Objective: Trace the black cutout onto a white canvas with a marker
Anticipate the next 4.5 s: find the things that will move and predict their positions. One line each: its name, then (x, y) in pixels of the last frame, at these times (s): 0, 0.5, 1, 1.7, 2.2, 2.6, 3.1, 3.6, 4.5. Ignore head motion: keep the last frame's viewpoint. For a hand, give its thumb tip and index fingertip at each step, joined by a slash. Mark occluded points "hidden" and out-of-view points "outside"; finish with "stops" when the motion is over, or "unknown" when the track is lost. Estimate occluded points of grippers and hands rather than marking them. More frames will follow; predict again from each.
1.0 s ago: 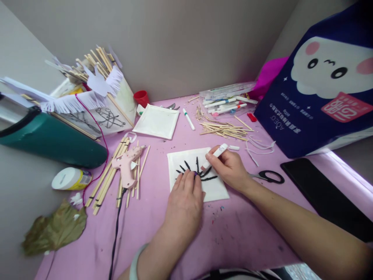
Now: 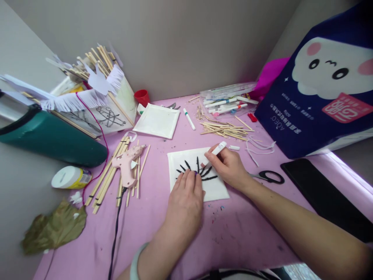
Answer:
white marker with black tip: (214, 154) (215, 151) (216, 148) (215, 147) (208, 157) (206, 162) (206, 165) (197, 154) (194, 151)
right hand: (206, 154)/(207, 156) (208, 150)/(209, 153) (209, 147)/(210, 148) (208, 147)/(208, 148) (200, 158)/(202, 158) (198, 164)/(200, 163) (198, 167)/(200, 167) (192, 153)/(196, 158) (190, 150)/(194, 156)

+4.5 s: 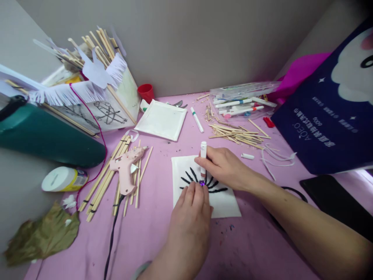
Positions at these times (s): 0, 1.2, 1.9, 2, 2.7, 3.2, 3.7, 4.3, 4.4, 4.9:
white marker with black tip: (203, 159) (203, 158) (199, 160) (198, 160) (199, 159) (200, 156) (202, 152) (202, 151) (202, 151) (200, 154)
right hand: (198, 158)/(202, 165) (198, 157)/(204, 163) (194, 159)/(199, 165) (194, 160)/(198, 166) (192, 158)/(198, 165) (194, 154)/(200, 161) (195, 150)/(199, 156) (195, 148)/(200, 155) (195, 148)/(198, 154) (193, 153)/(194, 156)

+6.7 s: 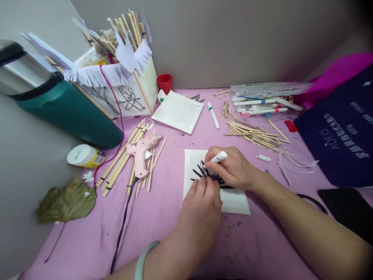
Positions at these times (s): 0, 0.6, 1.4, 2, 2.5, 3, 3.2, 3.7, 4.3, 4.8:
right hand: (207, 164)/(208, 165) (205, 164)/(209, 167) (207, 155)/(206, 158) (206, 155)/(205, 157) (207, 154)/(206, 156) (205, 157)/(204, 159) (204, 160)/(204, 162) (203, 165)/(206, 168) (203, 162)/(204, 166) (202, 160)/(201, 163)

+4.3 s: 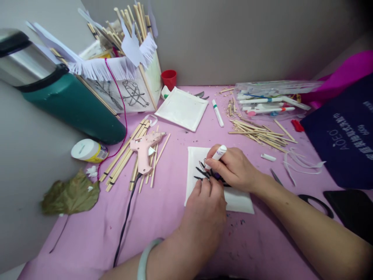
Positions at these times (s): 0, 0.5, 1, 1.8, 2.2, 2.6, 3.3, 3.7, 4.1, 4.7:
white marker with black tip: (216, 157) (214, 156) (212, 157) (213, 161) (213, 162) (210, 164) (211, 161) (209, 161) (208, 162) (208, 164)
left hand: (221, 201)/(219, 183) (222, 201)/(220, 185) (222, 200)/(219, 186) (224, 202)/(220, 183) (224, 200)/(220, 183) (225, 201)/(220, 183) (224, 203)/(221, 183) (225, 203)/(221, 184) (226, 206)/(222, 186) (226, 206)/(222, 187)
right hand: (207, 160)/(208, 163) (206, 158)/(206, 161) (205, 159)/(204, 162) (205, 166)/(206, 167) (203, 166)/(207, 168) (202, 167)/(207, 170) (203, 162)/(205, 167) (202, 162)/(203, 166) (200, 164)/(200, 168) (200, 167)/(199, 169)

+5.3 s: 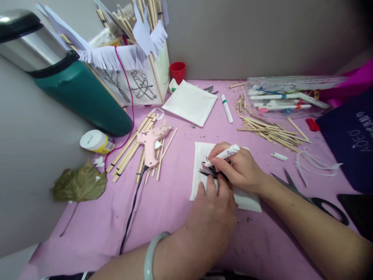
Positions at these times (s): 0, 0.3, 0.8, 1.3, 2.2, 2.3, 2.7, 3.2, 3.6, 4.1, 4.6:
white marker with black tip: (222, 156) (217, 160) (221, 159) (325, 142) (236, 201) (237, 199) (229, 201) (230, 200) (229, 210) (235, 215) (242, 214)
left hand: (232, 202)/(229, 182) (233, 203)/(229, 184) (233, 202)/(229, 182) (215, 188)/(231, 174) (210, 173)/(234, 158) (209, 173)/(234, 158) (207, 171)/(233, 158) (209, 172)/(233, 159) (210, 172)/(233, 160) (208, 172)/(232, 160) (211, 174)/(232, 161)
right hand: (212, 160)/(211, 163) (209, 163)/(208, 167) (213, 161)/(212, 165) (302, 140)/(290, 146) (228, 201)/(221, 195) (227, 200)/(221, 195) (222, 201)/(216, 194) (222, 201)/(216, 194) (225, 207)/(218, 201) (231, 211)/(225, 203) (237, 211)/(231, 204)

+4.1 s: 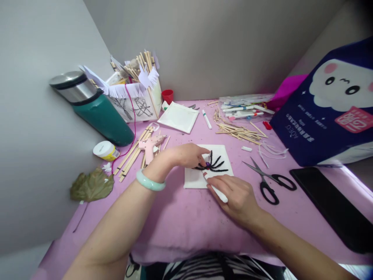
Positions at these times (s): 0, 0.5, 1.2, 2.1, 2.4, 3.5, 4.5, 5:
white marker with black tip: (215, 188) (219, 186) (215, 189) (218, 190) (217, 190) (218, 191) (227, 194) (235, 194)
left hand: (194, 162)/(211, 153) (197, 163)/(211, 154) (197, 163)/(211, 156) (195, 163)/(211, 156) (196, 163)/(211, 156) (209, 164)/(210, 164) stops
right hand: (212, 186)/(207, 181) (216, 185)/(211, 181) (216, 186)/(210, 184) (218, 188)/(211, 185) (217, 187)/(211, 184) (220, 190)/(213, 184) (228, 192)/(220, 186) (236, 193)/(229, 187)

